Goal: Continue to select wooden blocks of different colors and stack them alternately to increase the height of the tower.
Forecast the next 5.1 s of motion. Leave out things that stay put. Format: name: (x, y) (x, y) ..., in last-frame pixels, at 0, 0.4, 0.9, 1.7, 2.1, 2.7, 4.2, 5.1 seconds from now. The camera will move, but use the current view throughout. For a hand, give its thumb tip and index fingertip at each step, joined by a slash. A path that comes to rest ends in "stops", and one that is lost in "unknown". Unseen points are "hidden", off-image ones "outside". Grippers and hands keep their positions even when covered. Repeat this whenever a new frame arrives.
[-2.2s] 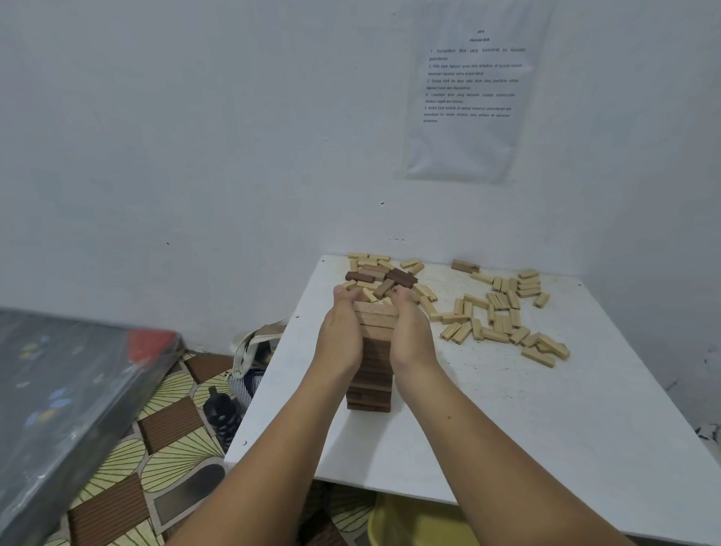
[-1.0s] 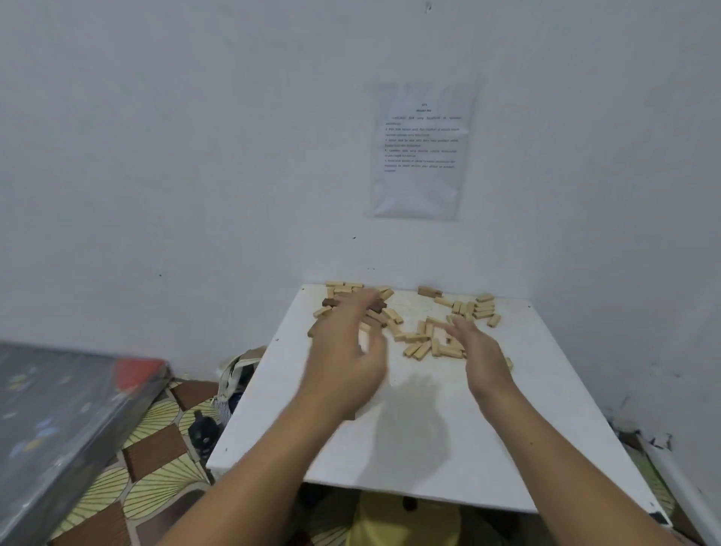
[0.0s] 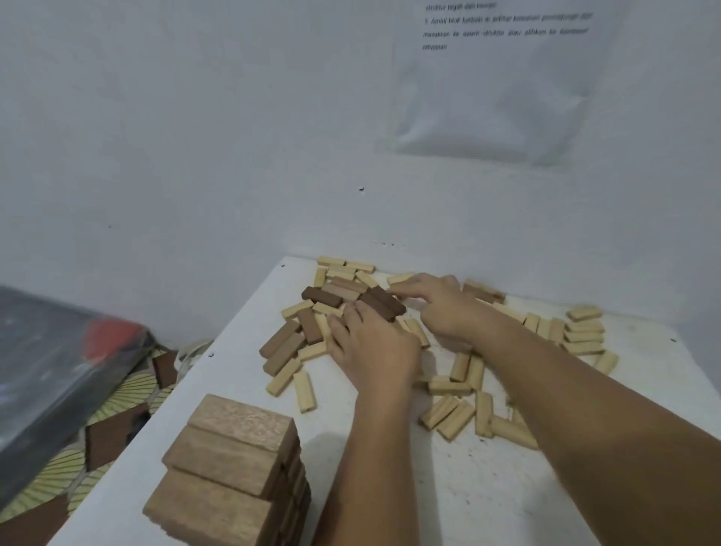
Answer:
dark brown wooden block: (389, 301) (432, 317) (452, 317) (456, 318) (456, 318) (461, 317) outside outside
dark brown wooden block: (375, 305) (375, 305) (375, 305) (375, 305) (402, 292) (419, 293) outside outside
left hand: (386, 328)/(355, 300) (386, 328)/(386, 315) (411, 313)/(392, 303) (401, 316)/(391, 326) (417, 286)/(396, 295) (418, 307)/(418, 295) outside outside
right hand: (435, 310)/(384, 293) (462, 327)/(426, 311) (456, 338)/(459, 335) (460, 331)/(460, 328) (459, 330)/(460, 328) (483, 337)/(467, 335) outside outside

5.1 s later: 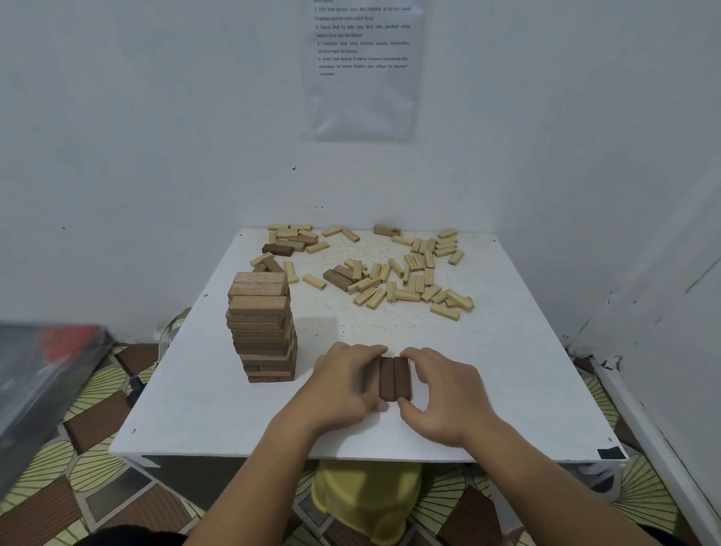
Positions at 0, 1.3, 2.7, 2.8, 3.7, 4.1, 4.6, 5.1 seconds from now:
dark brown wooden block: (402, 378) (405, 376) (379, 371) stops
tan wooden block: (372, 379) (376, 376) (387, 396) (387, 396) (382, 396) stops
left hand: (384, 400)/(382, 342) (396, 408)/(379, 337) (377, 385)/(349, 349) (377, 385)/(350, 349) (377, 402)/(353, 354) (367, 399)/(348, 357) (160, 267)/(172, 241) (206, 238)/(245, 253)
right hand: (400, 398)/(400, 355) (399, 396)/(403, 334) (379, 411)/(406, 353) (379, 413)/(406, 353) (376, 412)/(405, 354) (384, 417)/(413, 351) (285, 287)/(309, 264) (278, 226)/(282, 243)

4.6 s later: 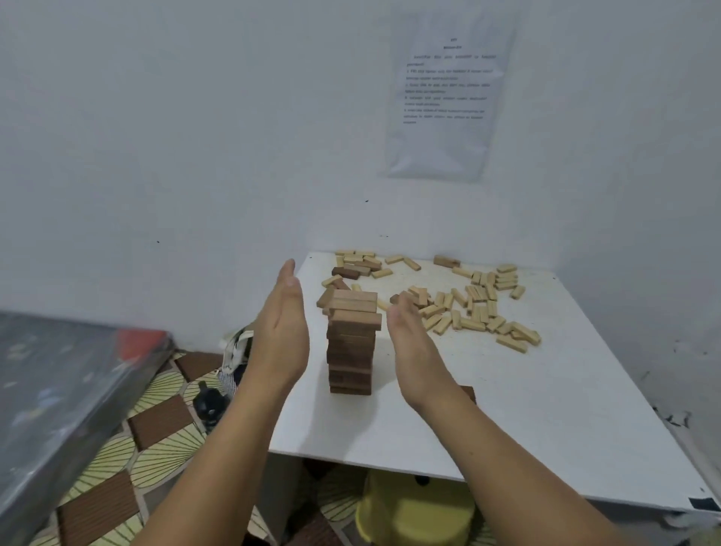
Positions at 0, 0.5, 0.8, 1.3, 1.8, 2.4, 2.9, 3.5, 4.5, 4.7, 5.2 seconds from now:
dark brown wooden block: (466, 391) (466, 391) (466, 391) (466, 391) (466, 391) (457, 391) (464, 398) (393, 265) (355, 287) stops
dark brown wooden block: (451, 403) (451, 403) (451, 403) (451, 403) (451, 403) (454, 404) (460, 410) (392, 281) (354, 298) stops
tan wooden block: (452, 419) (452, 419) (452, 419) (452, 419) (452, 419) (454, 419) (462, 426) (393, 299) (353, 310) stops
left hand: (291, 279)/(294, 258) (317, 258)/(347, 273) (323, 259)/(354, 267) (319, 260)/(346, 264) (436, 427)/(440, 370) (444, 420)/(438, 397) (455, 441)/(448, 399) (371, 311)/(381, 266) (335, 313)/(350, 280) stops
right hand: (390, 304)/(401, 286) (386, 251)/(371, 267) (375, 258)/(370, 263) (376, 258)/(369, 264) (455, 399)/(465, 349) (462, 422)/(460, 375) (471, 435)/(466, 391) (410, 309)/(404, 263) (359, 319)/(367, 289) stops

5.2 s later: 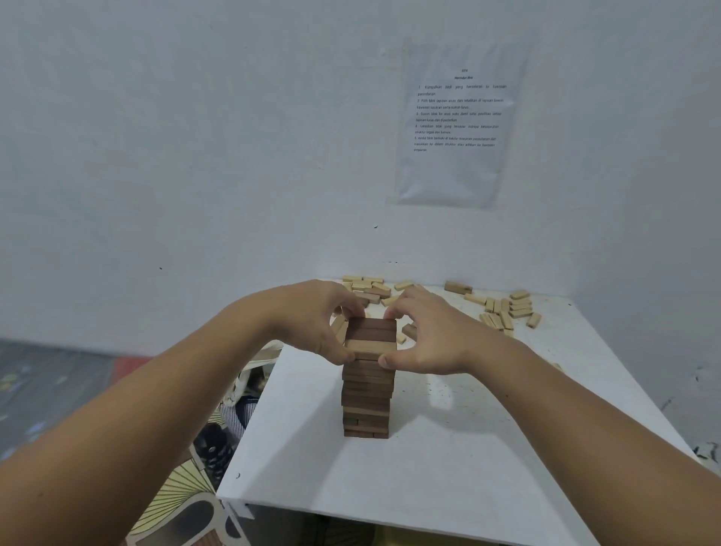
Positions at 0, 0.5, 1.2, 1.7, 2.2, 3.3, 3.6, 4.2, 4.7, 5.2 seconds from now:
reddish-brown wooden block: (354, 316) (354, 316) (354, 316) (354, 316) (359, 320) (374, 306) (423, 294) (533, 452) (507, 465) (506, 467)
pair of light brown wooden blocks: (340, 327) (340, 327) (340, 327) (341, 327) (340, 328) (342, 309) (383, 238) (509, 461) (480, 465) (482, 466)
left hand: (353, 352)/(366, 313) (361, 367)/(369, 320) (320, 286)/(324, 291) (331, 335)/(358, 318) (342, 341)/(350, 318) (345, 322)/(347, 296) (389, 257)/(389, 217) (519, 489)/(512, 429) (494, 495)/(480, 430) (499, 494)/(475, 403)
right hand: (381, 360)/(383, 323) (377, 368)/(379, 323) (441, 280)/(423, 282) (375, 318)/(359, 299) (368, 328)/(354, 317) (370, 318)/(370, 287) (418, 307)/(420, 271) (535, 473)/(524, 416) (509, 488)/(499, 433) (499, 488)/(491, 428)

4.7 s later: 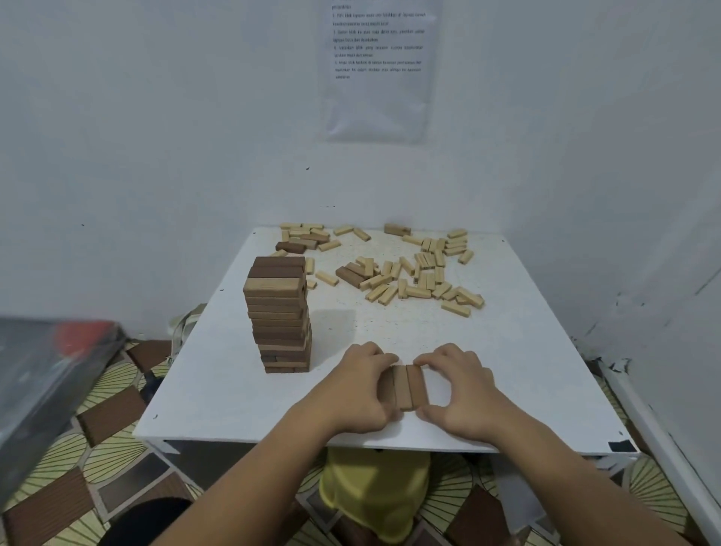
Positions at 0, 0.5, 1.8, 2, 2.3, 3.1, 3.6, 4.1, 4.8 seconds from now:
reddish-brown wooden block: (417, 385) (416, 387) (399, 367) (399, 366) (398, 367) (398, 367) (397, 363) (398, 363) (410, 364)
pair of light brown wooden blocks: (394, 388) (394, 388) (401, 388) (401, 388) (401, 387) (401, 387) (398, 383) (398, 383) (411, 385)
left hand: (401, 411)/(397, 358) (404, 410)/(390, 334) (362, 341)/(378, 334) (370, 346)/(371, 329) (393, 394)/(367, 348) (382, 384)/(369, 342) (394, 398)/(381, 346) (394, 398)/(383, 347) (405, 407)/(396, 358)
right hand: (415, 405)/(412, 359) (407, 405)/(405, 355) (413, 404)/(392, 354) (412, 400)/(433, 339) (401, 408)/(430, 348) (417, 414)/(429, 345) (409, 394)/(409, 349) (408, 393)/(409, 348) (420, 402)/(419, 355)

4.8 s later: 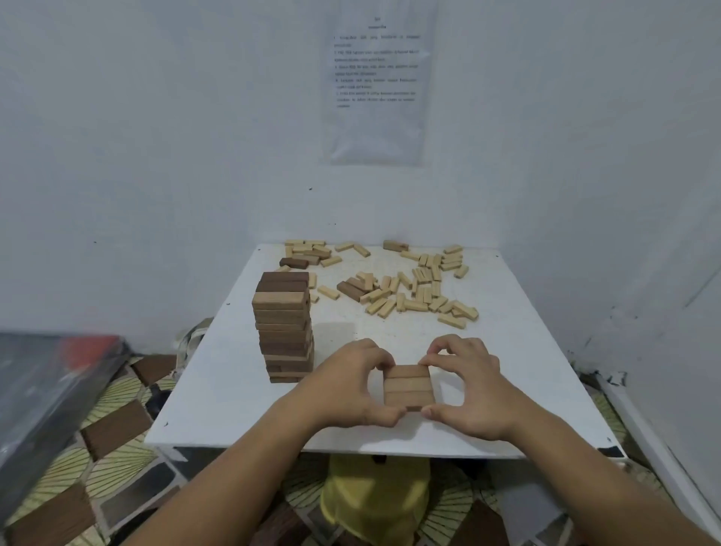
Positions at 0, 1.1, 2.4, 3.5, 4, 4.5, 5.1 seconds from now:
reddish-brown wooden block: (407, 371) (287, 258) (284, 268) stops
pair of light brown wooden blocks: (408, 392) (284, 274) (282, 283) (282, 283) (282, 283) (283, 290) (283, 290)
left hand: (402, 412)/(394, 366) (274, 288)/(281, 253) (270, 295)/(279, 259) (270, 303)/(284, 258) (270, 305)/(283, 259) (226, 248)/(246, 235) (289, 257)/(267, 257)
right hand: (417, 408)/(416, 363) (288, 288)/(300, 254) (287, 296)/(296, 264) (279, 309)/(294, 268) (281, 306)/(293, 273) (325, 249)/(324, 244) (342, 257)/(331, 251)

